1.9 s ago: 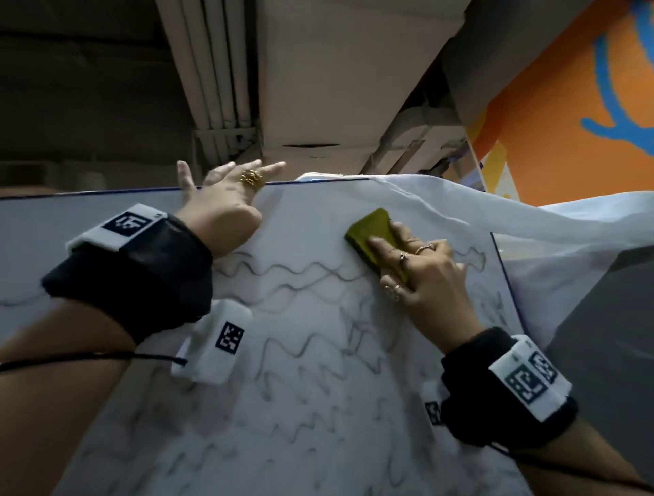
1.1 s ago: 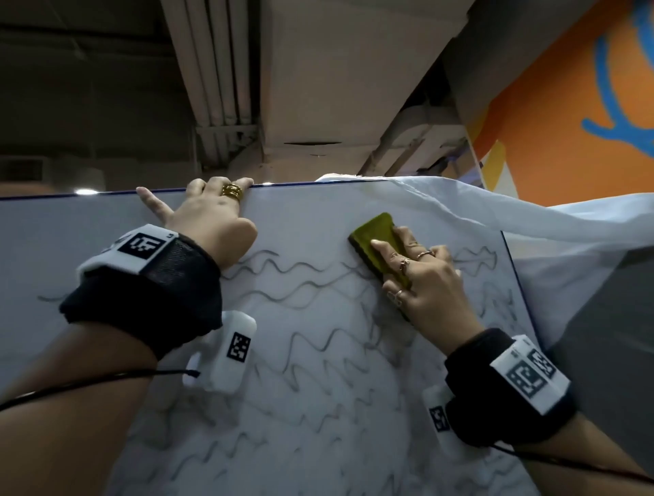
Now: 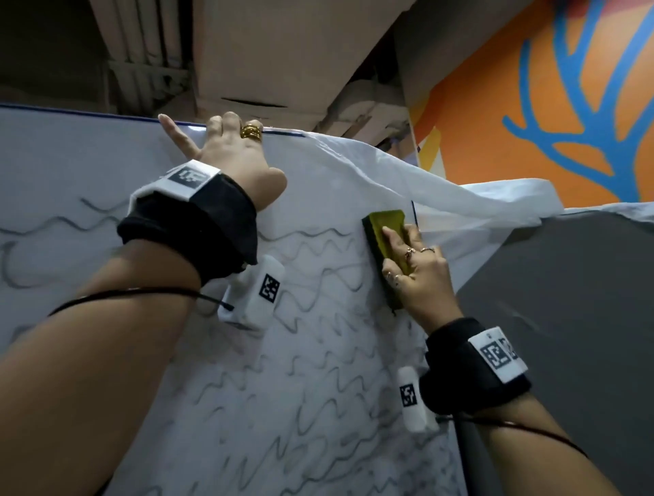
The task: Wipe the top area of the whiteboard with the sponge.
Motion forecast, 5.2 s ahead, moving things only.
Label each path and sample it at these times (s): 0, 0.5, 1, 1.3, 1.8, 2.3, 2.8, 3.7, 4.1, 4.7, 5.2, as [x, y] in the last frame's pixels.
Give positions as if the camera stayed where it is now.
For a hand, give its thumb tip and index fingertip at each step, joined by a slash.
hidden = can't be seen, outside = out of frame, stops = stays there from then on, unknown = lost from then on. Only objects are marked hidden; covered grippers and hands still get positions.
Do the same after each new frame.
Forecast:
yellow-green sponge: [389, 253] [397, 266] [352, 268] [330, 229] [256, 224] [170, 236] [93, 222] outside outside outside outside
left hand: [254, 168]/[252, 132] [259, 181]/[255, 134] [253, 182]/[255, 134] [252, 177]/[255, 131] [164, 162]/[184, 111] [26, 163]/[44, 94] outside outside outside outside outside
right hand: [382, 258]/[387, 227] [391, 277]/[390, 242] [352, 295]/[346, 246] [321, 251]/[320, 206] [260, 258]/[246, 216] [180, 269]/[152, 241] [109, 257]/[68, 235] outside outside outside outside

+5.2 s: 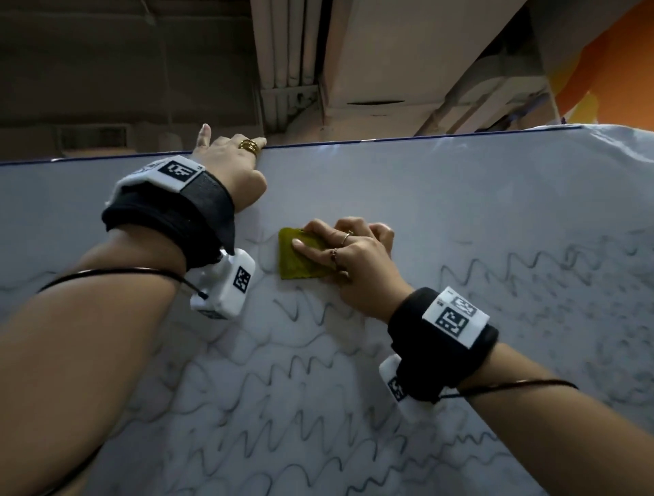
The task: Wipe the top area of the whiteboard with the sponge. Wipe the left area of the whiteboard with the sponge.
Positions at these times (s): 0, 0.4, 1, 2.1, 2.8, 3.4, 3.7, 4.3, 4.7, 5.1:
yellow-green sponge: [319, 253] [272, 256] [234, 281] [222, 259] [216, 245] [80, 260] [29, 286] [103, 310] [110, 301] [73, 299]
left hand: [252, 174]/[260, 138] [232, 177]/[251, 143] [120, 190]/[139, 148] [208, 287]/[192, 250] [221, 273]/[207, 239] [108, 285]/[73, 269] [47, 307]/[13, 294] [110, 341]/[89, 308] [100, 331]/[100, 298] [71, 332]/[58, 294]
right hand: [330, 268]/[293, 246] [286, 275]/[247, 247] [250, 299]/[205, 279] [238, 225]/[224, 205] [260, 153]/[270, 152] [255, 152]/[267, 145] [143, 210]/[161, 153] [144, 223]/[154, 142] [141, 220]/[155, 147] [146, 218]/[156, 150]

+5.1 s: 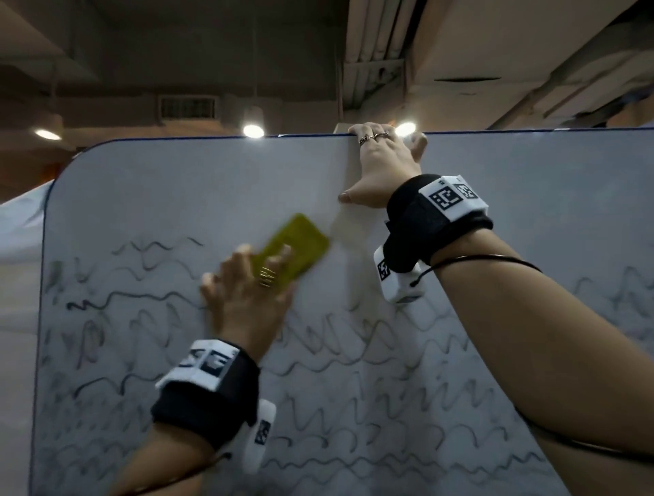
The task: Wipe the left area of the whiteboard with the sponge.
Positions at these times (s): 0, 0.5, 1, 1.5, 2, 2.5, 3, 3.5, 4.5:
yellow-green sponge: [288, 255] [170, 247] [161, 246] [119, 264] [82, 279] [82, 290] [58, 303] [78, 344] [89, 336]
left hand: [287, 282]/[277, 249] [185, 263]/[159, 245] [169, 270]/[150, 245] [136, 286]/[111, 268] [97, 298]/[73, 274] [97, 314]/[81, 283] [76, 320]/[54, 286] [76, 378]/[62, 341] outside/[51, 351]
right hand: [342, 190]/[354, 127] [262, 185]/[292, 125] [250, 184]/[258, 126] [250, 186]/[257, 129] [207, 237]/[207, 189] [187, 275]/[182, 221] [179, 277]/[182, 223] [150, 322]/[131, 272] [111, 354]/[83, 333]

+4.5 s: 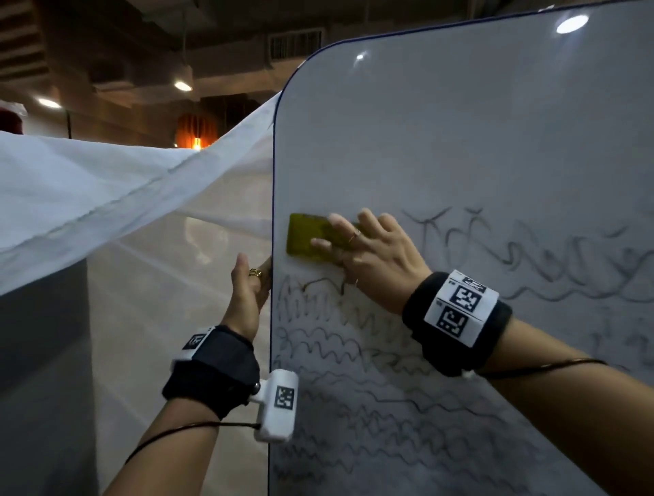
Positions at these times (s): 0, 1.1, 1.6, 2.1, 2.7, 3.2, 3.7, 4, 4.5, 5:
yellow-green sponge: [325, 238] [313, 246] [315, 239] [348, 228] [384, 258] [434, 237] [509, 232] [476, 214] [506, 221] [562, 226]
left hand: [239, 256]/[283, 250] [266, 274]/[285, 259] [275, 287]/[292, 258] [283, 294]/[285, 264] [284, 291]/[285, 261] [298, 276]/[274, 251] [406, 291]/[402, 234] [409, 292]/[403, 234] [410, 291]/[403, 237] [500, 316]/[487, 242]
right hand: [346, 255]/[318, 236] [333, 280]/[309, 249] [338, 275]/[311, 246] [365, 247]/[346, 240] [404, 272]/[382, 260] [456, 246]/[432, 233] [533, 249]/[497, 232] [496, 245]/[466, 217] [526, 252]/[501, 220] [558, 261]/[566, 231]

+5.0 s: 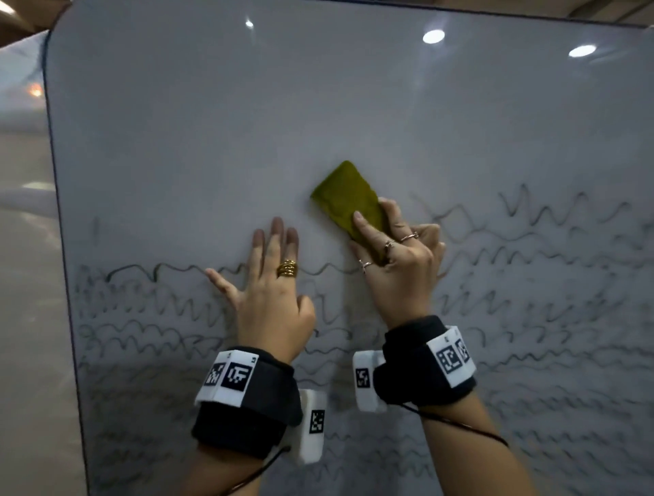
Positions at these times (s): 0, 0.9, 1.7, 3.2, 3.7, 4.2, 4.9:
yellow-green sponge: [356, 208] [393, 209] [521, 198] [641, 215] [635, 225] [597, 218] outside
left hand: [302, 294]/[295, 223] [333, 296]/[316, 217] [388, 295]/[395, 226] [496, 301]/[494, 240] [501, 298]/[501, 236] [515, 294]/[505, 236] [625, 279]/[613, 216]
right hand: [353, 239]/[358, 212] [391, 243]/[398, 217] [489, 224]/[510, 201] [615, 239]/[637, 217] [604, 249]/[635, 224] [587, 253]/[605, 226] outside

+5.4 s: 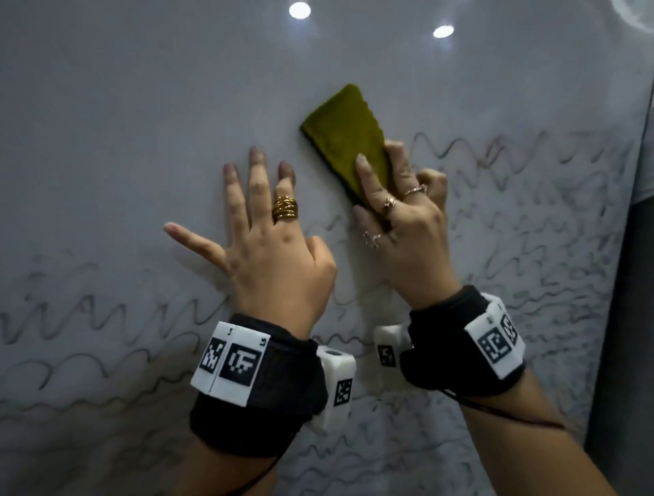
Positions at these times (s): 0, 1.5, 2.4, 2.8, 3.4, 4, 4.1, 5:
yellow-green sponge: [353, 146] [505, 156] [607, 159] [617, 210] [626, 237] outside [651, 216] [631, 224]
left hand: [308, 234]/[290, 161] [431, 211]/[423, 147] [498, 225]/[498, 157] [499, 219]/[508, 149] [511, 216]/[504, 155] [534, 241]/[535, 179] [532, 242]/[534, 179] [525, 246]/[527, 189]
right hand: [363, 201]/[365, 157] [510, 202]/[518, 163] [584, 193]/[616, 154] [600, 232]/[621, 202] [630, 259]/[625, 231] outside outside/[651, 213] [610, 242]/[633, 214]

